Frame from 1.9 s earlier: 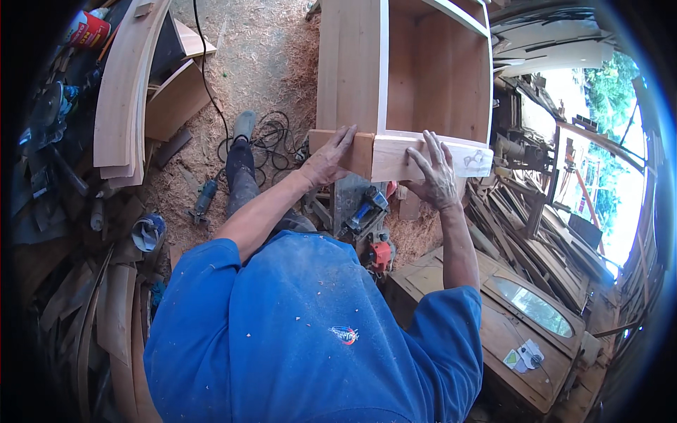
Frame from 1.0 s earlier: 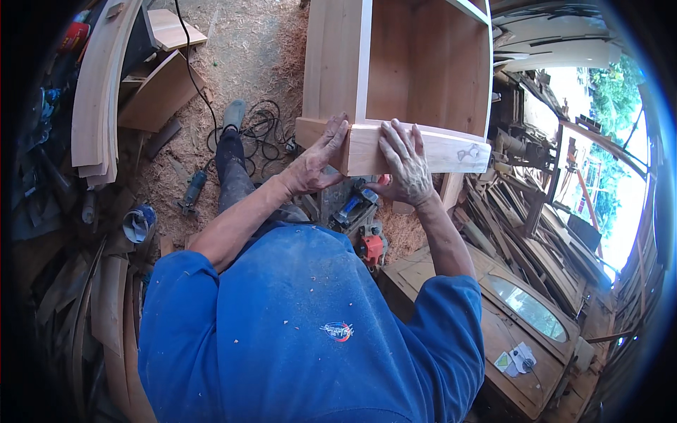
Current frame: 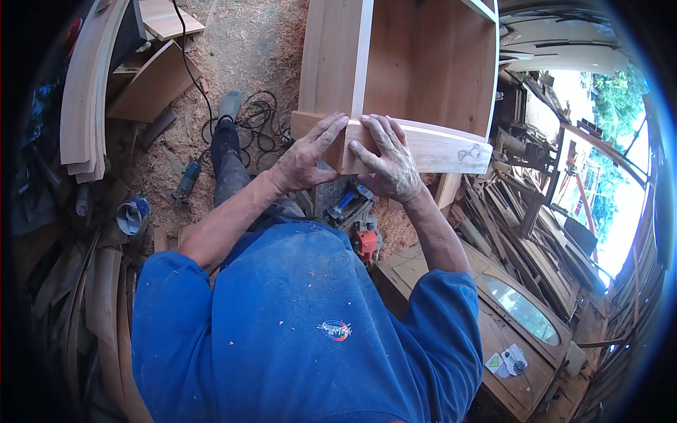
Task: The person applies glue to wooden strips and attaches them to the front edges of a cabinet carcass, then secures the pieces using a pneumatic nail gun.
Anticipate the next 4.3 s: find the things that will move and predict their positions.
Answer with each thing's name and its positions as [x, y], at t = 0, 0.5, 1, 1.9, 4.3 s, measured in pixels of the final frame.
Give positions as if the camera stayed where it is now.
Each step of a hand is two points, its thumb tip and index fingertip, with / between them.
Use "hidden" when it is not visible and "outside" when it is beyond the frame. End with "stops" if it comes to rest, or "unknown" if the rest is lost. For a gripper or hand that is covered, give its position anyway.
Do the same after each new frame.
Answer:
pale wooden strip with a dark knot: [422, 148] [422, 149] [423, 147] [424, 149] [437, 155]
short brown wooden strip: [316, 134] [317, 135] [318, 133] [317, 129] [323, 119]
left hand: [334, 170]/[345, 119] [333, 169]/[345, 119] [336, 171]/[348, 119] [347, 156]/[337, 120] [328, 160]/[335, 121]
right hand: [362, 175]/[352, 145] [363, 174]/[350, 144] [363, 174]/[350, 144] [355, 175]/[351, 147] [346, 167]/[343, 143]

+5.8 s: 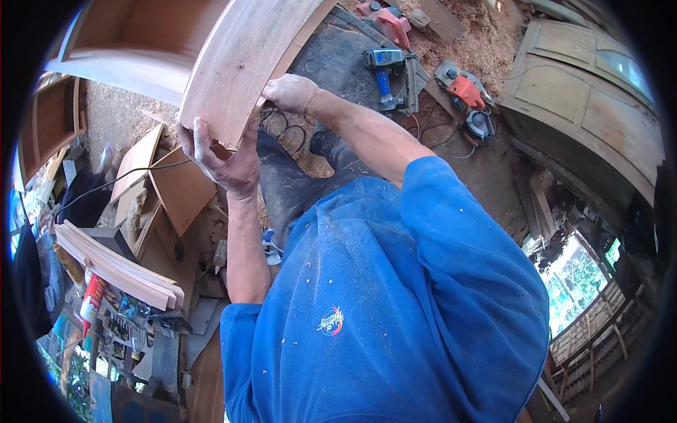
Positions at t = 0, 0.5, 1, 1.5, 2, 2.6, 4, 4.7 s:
pale wooden strip with a dark knot: [252, 48] [248, 45] [267, 6] [264, 5] outside outside outside outside
short brown wooden strip: hidden hidden [234, 110] [235, 102] [234, 109] [250, 121] hidden hidden
left hand: [260, 122]/[202, 120] [264, 121]/[203, 120] [261, 83]/[204, 107] [256, 87]/[208, 101] [282, 80]/[218, 101] [268, 67]/[205, 96] [262, 94]/[254, 100] unknown
right hand: [267, 104]/[267, 100] [257, 120]/[264, 100] [276, 110]/[273, 97] [309, 100]/[288, 70] [270, 127]/[196, 117] [261, 108]/[191, 91] [330, 104]/[322, 76] outside

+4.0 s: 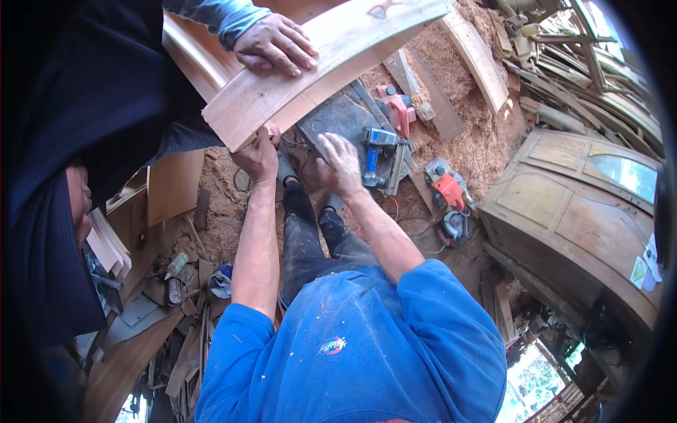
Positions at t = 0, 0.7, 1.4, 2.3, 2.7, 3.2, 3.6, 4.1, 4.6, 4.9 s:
pale wooden strip with a dark knot: [323, 58] [323, 51] [336, 54] [305, 46] [300, 50] [302, 50] [285, 57] [277, 52] stops
blue pneumatic nail gun: [381, 155] [381, 155] [381, 155] [381, 155] [381, 155] [381, 155] [381, 155] [381, 155] [386, 149] [413, 155]
right hand: [321, 160]/[323, 133] [427, 14]/outside [428, 28]/outside [258, 148]/[214, 112] [258, 145]/[214, 111] [259, 140]/[208, 115] [259, 140]/[213, 112] [341, 145]/[345, 124] [367, 159]/[382, 154] [402, 160]/[415, 154]

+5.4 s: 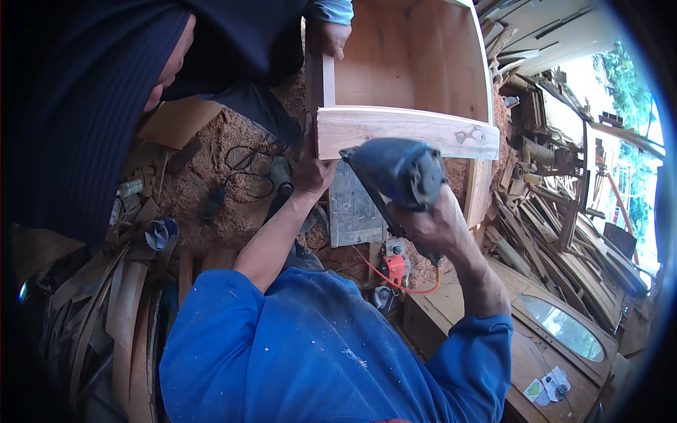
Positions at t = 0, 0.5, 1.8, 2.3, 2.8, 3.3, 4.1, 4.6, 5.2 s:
blue pneumatic nail gun: [397, 182] [384, 160] [392, 129] [379, 127] [393, 211] [369, 222] [396, 148] [388, 152] [417, 159]
left hand: [338, 147]/[313, 117] [340, 149]/[317, 117] [341, 150]/[319, 117] [338, 149]/[318, 116] [328, 141]/[326, 143] [322, 140]/[323, 138] [326, 174]/[317, 156] [328, 174]/[320, 156] [315, 177]/[310, 162]
right hand: [399, 206]/[394, 186] [388, 187]/[386, 177] [389, 156]/[392, 161] [376, 151]/[372, 142] [375, 225]/[402, 203] [362, 232]/[368, 229] [389, 177]/[385, 165] [387, 179]/[378, 160] [415, 185]/[412, 163]

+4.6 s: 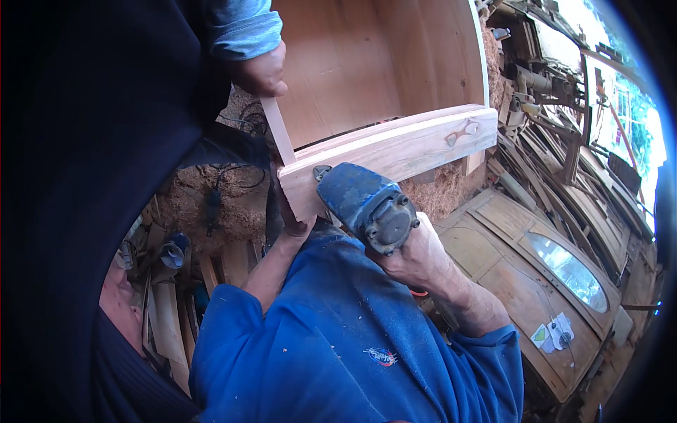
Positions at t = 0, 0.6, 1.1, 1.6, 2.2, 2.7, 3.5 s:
blue pneumatic nail gun: [366, 204] [401, 196] [453, 182] [416, 190] [416, 193] [367, 224] [356, 223]
left hand: [312, 189]/[299, 173] [300, 189]/[291, 177] [300, 189]/[299, 179] [307, 190]/[290, 178] [306, 186]/[286, 172] [303, 190]/[280, 158] [318, 203]/[280, 158]
right hand: [368, 243]/[356, 223] [399, 231]/[394, 203] [443, 210]/[439, 199] [406, 223]/[405, 208] [408, 222]/[405, 205] [367, 256]/[363, 242] [361, 266]/[349, 241]

